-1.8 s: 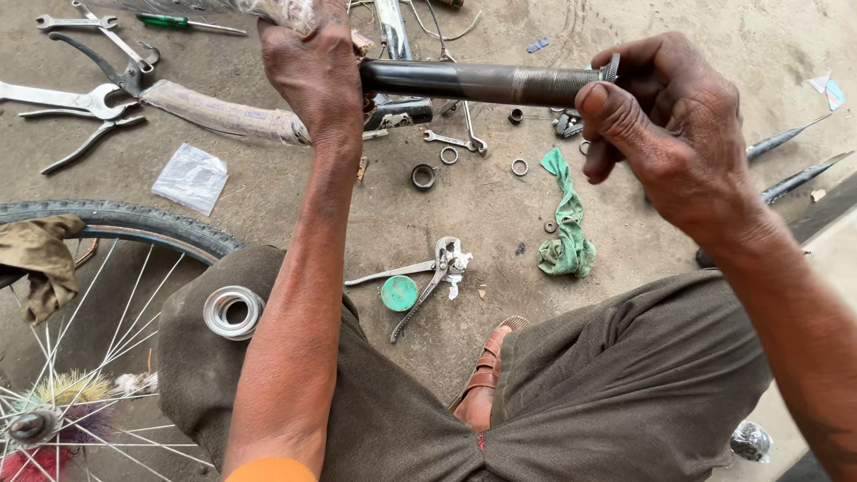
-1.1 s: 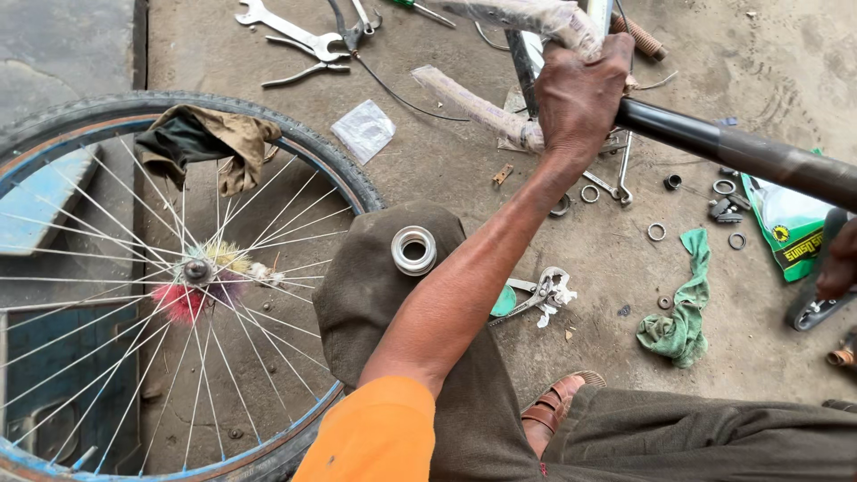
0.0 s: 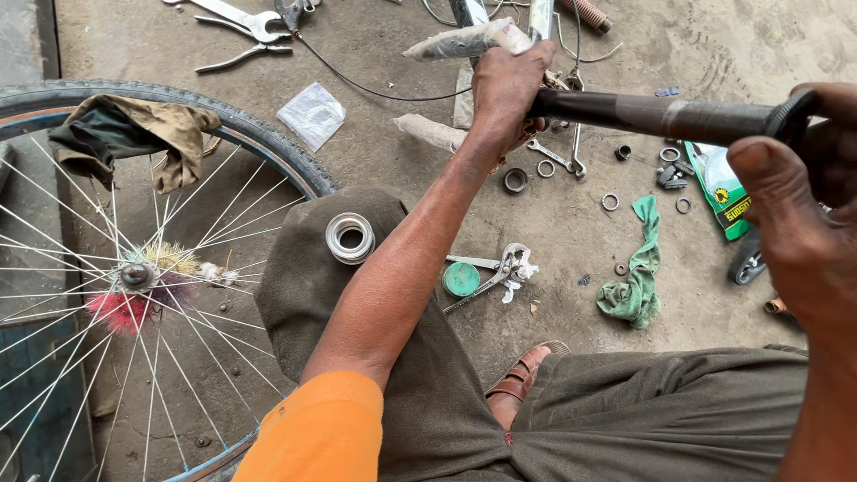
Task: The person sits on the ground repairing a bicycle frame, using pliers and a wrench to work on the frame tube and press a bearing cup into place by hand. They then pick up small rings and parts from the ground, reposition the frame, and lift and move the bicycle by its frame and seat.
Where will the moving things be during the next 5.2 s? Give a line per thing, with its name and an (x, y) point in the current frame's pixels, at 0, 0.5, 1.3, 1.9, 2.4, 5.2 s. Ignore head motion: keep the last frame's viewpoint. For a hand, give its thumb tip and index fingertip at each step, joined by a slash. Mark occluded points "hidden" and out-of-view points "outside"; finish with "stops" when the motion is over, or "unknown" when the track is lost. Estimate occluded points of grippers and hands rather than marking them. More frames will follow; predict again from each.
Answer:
bicycle fork with black steerer tube and wrapped legs: (546, 103) (544, 120) (592, 123) (559, 111) (549, 111) hidden
black threaded headset ring: (793, 120) (784, 175) (728, 323) (675, 309) (669, 294) hidden
left hand: (545, 51)/(541, 78) (546, 64)/(539, 96) (625, 18)/(587, 10) (568, 5)/outside outside unknown
right hand: (734, 165)/(783, 124) (715, 187)/(773, 142) (682, 348)/(677, 303) (644, 304)/(669, 284) (631, 312)/(641, 289) unknown

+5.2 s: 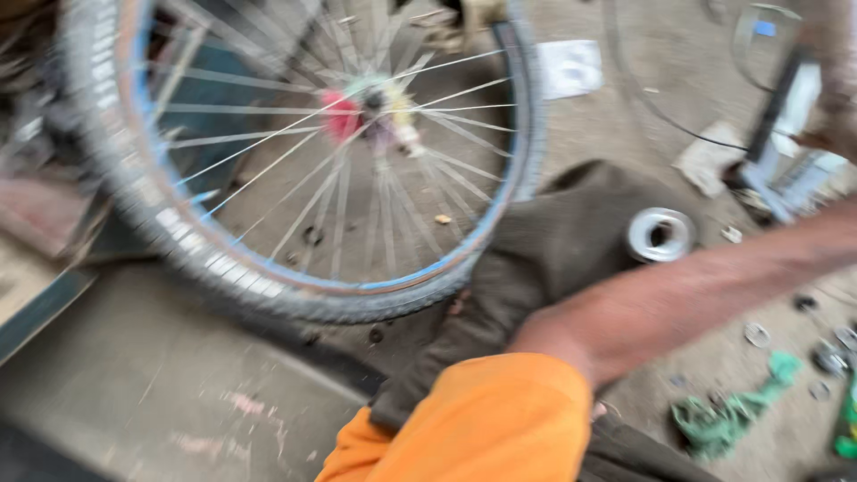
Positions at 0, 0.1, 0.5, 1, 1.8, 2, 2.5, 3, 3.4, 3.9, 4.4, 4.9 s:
bicycle fork with black steerer tube and wrapped legs: hidden outside outside outside (835, 216) (840, 230) outside outside outside outside outside outside
black threaded headset ring: hidden hidden outside outside outside outside outside outside outside (795, 432) (801, 467) (831, 472)

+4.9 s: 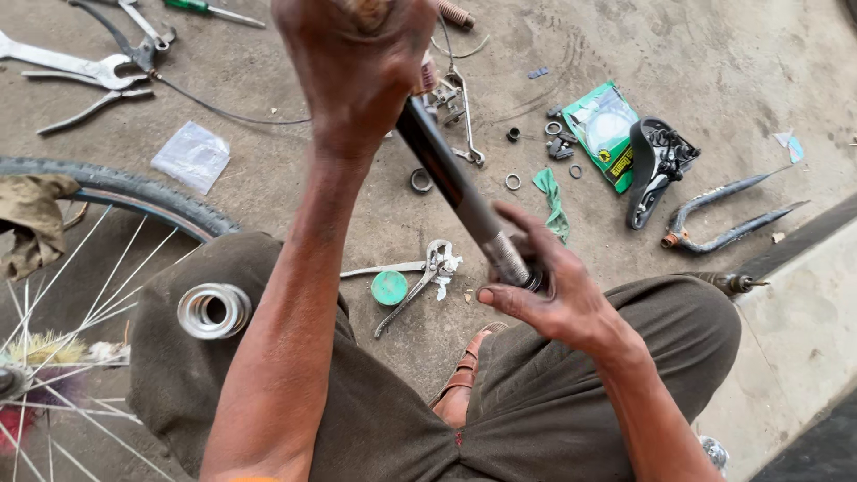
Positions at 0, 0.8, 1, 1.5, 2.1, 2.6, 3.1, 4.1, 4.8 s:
bicycle fork with black steerer tube and wrapped legs: (411, 118) (407, 120) (415, 118) (408, 112) (400, 115) (395, 107) (385, 105) (398, 109) (374, 98)
left hand: outside/(404, 8) (410, 4)/(382, 23) (417, 4)/(390, 20) (394, 3)/(365, 21) outside/(363, 16) outside/(347, 18) outside/(323, 17) (374, 1)/(335, 24) outside/(303, 15)
right hand: (485, 307)/(498, 208) (479, 297)/(487, 219) (489, 300)/(529, 211) (486, 289)/(533, 201) (490, 288)/(480, 238) (493, 289)/(502, 218) (495, 305)/(479, 228) (493, 310)/(493, 227) (487, 291)/(522, 215)

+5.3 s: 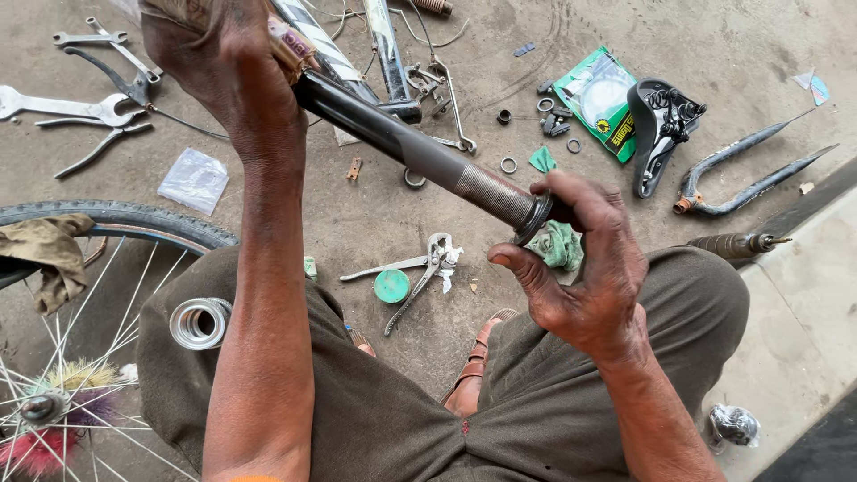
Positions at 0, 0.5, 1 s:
bicycle fork with black steerer tube and wrapped legs: (311, 91) (318, 101) (327, 99)
black threaded headset ring: (534, 220) (541, 189) (549, 192)
left hand: outside/(235, 26) (250, 12)/(243, 24) (264, 6)/(252, 25)
right hand: (489, 264)/(557, 180) (542, 196)/(538, 175) (538, 201)/(536, 163)

